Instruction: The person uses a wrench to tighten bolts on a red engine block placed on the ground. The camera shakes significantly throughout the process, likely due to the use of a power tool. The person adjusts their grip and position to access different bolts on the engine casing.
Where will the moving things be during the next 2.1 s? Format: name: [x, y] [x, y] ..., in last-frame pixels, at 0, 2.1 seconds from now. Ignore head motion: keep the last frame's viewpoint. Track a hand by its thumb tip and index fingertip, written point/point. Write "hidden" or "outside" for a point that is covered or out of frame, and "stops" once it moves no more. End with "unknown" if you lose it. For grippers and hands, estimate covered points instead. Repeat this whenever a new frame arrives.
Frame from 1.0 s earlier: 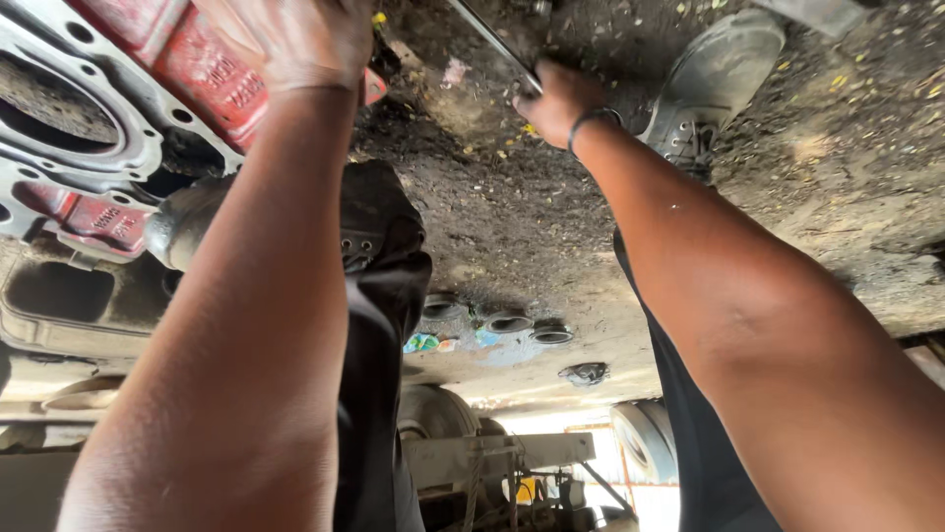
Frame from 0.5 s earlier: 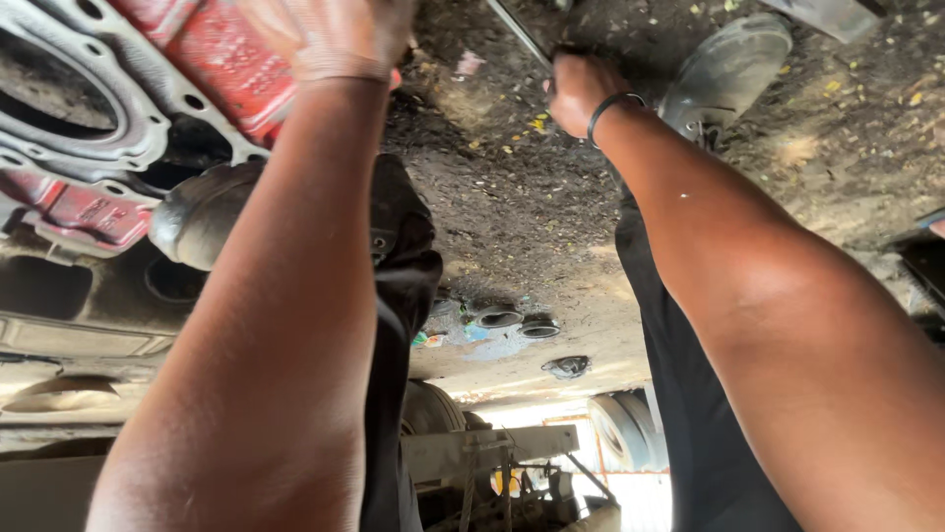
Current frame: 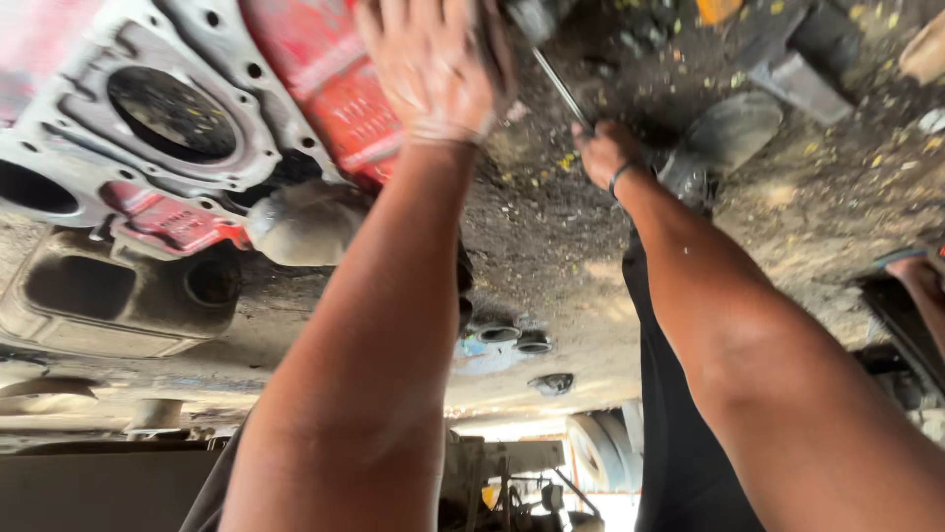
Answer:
right hand: [573, 127]/[592, 145] [574, 112]/[574, 84]

